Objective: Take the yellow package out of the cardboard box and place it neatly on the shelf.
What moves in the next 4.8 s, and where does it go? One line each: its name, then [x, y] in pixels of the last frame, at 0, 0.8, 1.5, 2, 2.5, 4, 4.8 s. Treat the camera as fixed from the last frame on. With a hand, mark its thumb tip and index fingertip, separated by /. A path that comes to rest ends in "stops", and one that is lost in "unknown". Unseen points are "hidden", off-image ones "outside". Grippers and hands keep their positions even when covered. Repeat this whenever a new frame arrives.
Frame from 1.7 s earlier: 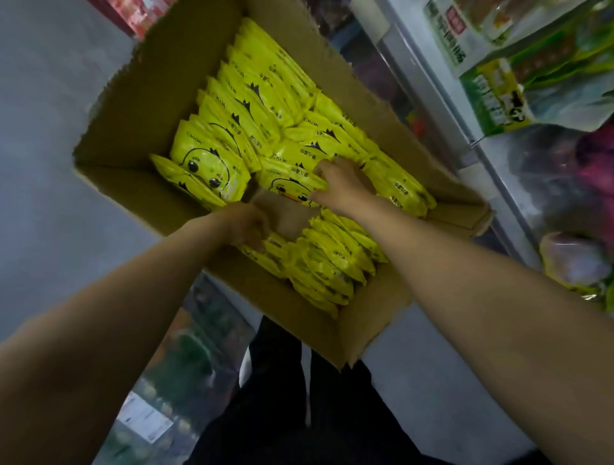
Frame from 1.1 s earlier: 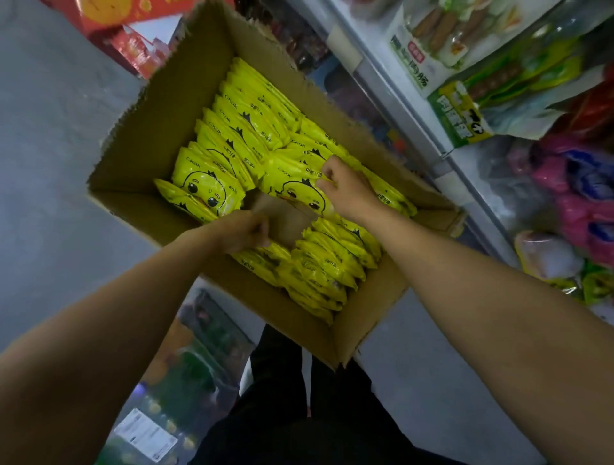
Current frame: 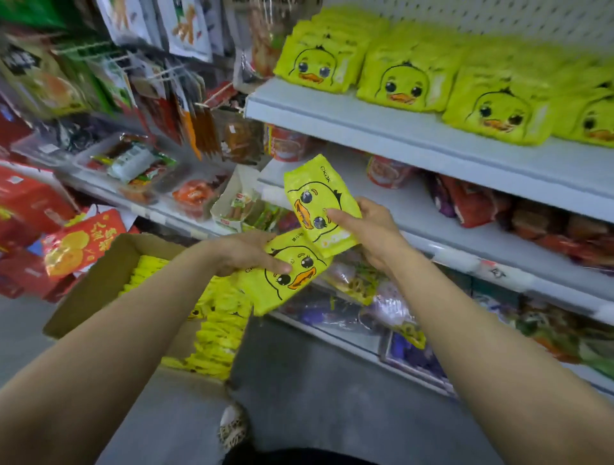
yellow duck wipes pack: [285, 270] outside outside outside outside hidden hidden
yellow duck wipes pack: [321, 206] outside outside outside [576, 146] [574, 135] [574, 135]
left hand: [287, 274]/[293, 257] [594, 187]/[580, 154] [611, 133]/outside [605, 94]/outside [607, 122]/outside [565, 131]/[568, 74] [231, 169]/[200, 117]
right hand: [325, 215]/[332, 207] outside outside outside outside outside [285, 153]/[273, 98]

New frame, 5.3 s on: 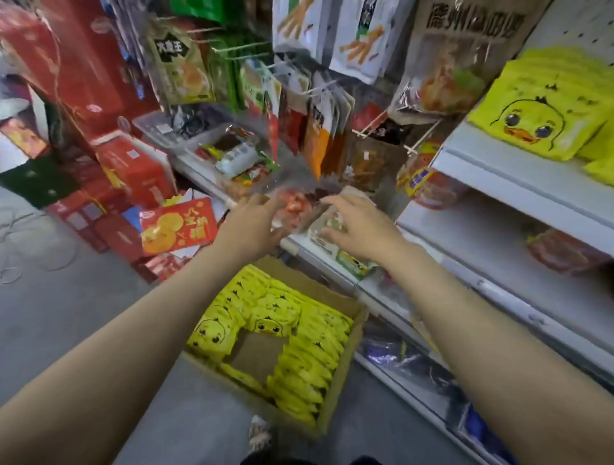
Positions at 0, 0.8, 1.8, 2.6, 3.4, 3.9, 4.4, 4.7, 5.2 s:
yellow duck wipes pack: [245, 378] [247, 373] [243, 340] [426, 384] outside outside outside outside outside
yellow duck wipes pack: [272, 320] [268, 315] [276, 300] [469, 305] hidden hidden outside outside outside
left hand: [286, 231]/[282, 204] [241, 382]/[244, 372] [251, 328]/[246, 330] [407, 373]/[408, 353] outside outside outside outside outside
right hand: [320, 227]/[323, 199] [273, 324]/[278, 309] [280, 297]/[287, 297] [458, 306]/[458, 302] outside outside outside outside outside

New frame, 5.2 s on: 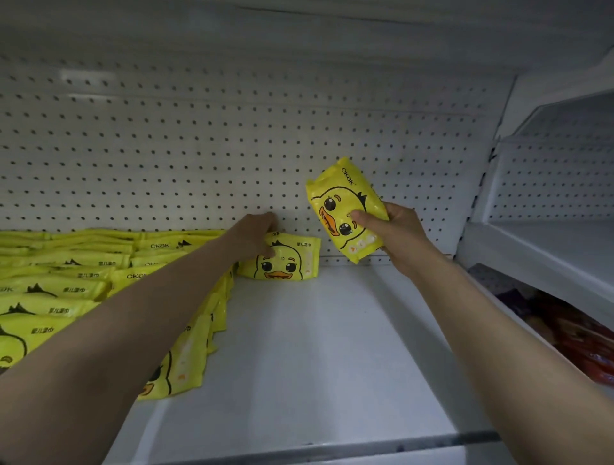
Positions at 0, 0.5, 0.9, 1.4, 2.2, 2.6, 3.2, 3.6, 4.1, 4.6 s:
yellow duck wipes pack: [280, 258] [275, 255] [243, 255] hidden hidden hidden hidden hidden hidden hidden
yellow duck wipes pack: [346, 210] [336, 220] [290, 258] [279, 262] [271, 265] [252, 284] stops
left hand: [274, 257]/[272, 231] [266, 243]/[260, 221] [244, 258]/[237, 242] [239, 266]/[230, 251] [229, 261]/[218, 244] [90, 351]/[69, 297] unknown
right hand: [352, 215]/[354, 209] [342, 223]/[343, 215] [291, 260]/[295, 241] [280, 262]/[279, 232] [266, 246]/[282, 229] [156, 321]/[170, 275] unknown

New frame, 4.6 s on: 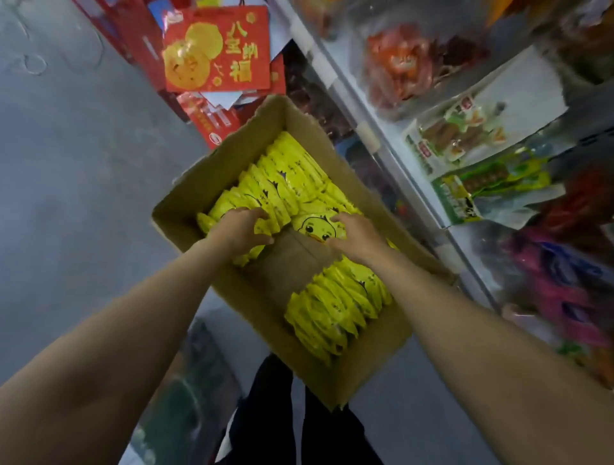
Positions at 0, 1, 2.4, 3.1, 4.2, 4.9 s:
yellow duck wipes pack: [225, 238] [241, 250] hidden hidden hidden hidden
left hand: [273, 244]/[265, 218] [235, 238]/[234, 231] unknown
right hand: [325, 242]/[332, 220] [326, 225]/[334, 229] unknown

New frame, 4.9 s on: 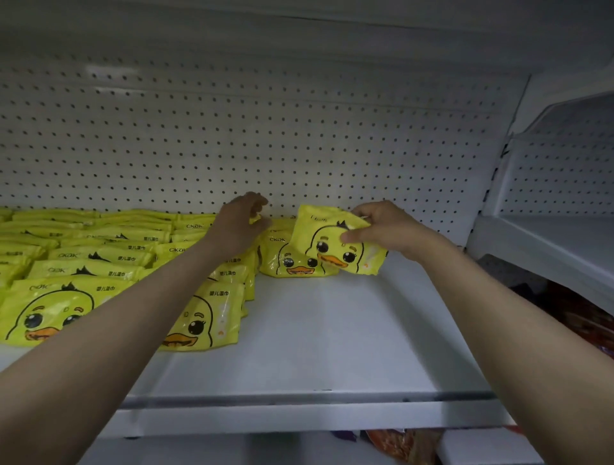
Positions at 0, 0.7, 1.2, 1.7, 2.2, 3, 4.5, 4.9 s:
yellow duck wipes pack: [340, 241] [304, 265] stops
left hand: [269, 220]/[265, 203] [277, 271]/[281, 239] [278, 272]/[278, 241] [183, 276]/[170, 233] outside unknown
right hand: [341, 240]/[344, 227] [300, 270]/[300, 235] [301, 268]/[303, 233] [226, 240]/[229, 209] outside unknown

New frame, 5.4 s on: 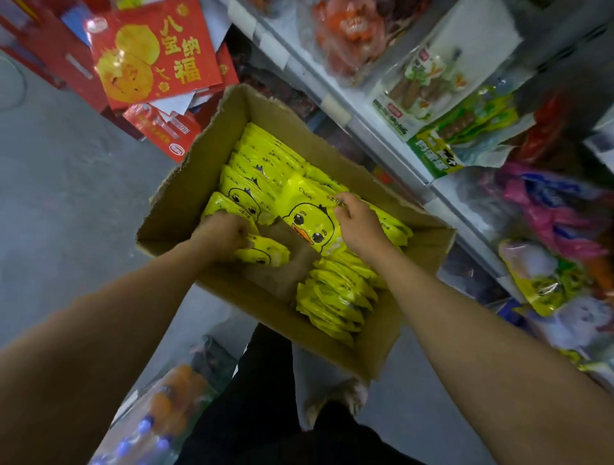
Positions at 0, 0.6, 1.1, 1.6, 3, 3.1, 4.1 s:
yellow duck wipes pack: [252, 247] outside outside hidden hidden hidden hidden
yellow duck wipes pack: [312, 215] outside hidden hidden hidden hidden hidden
left hand: [251, 244]/[244, 238] outside outside unknown
right hand: [338, 208]/[332, 199] outside unknown

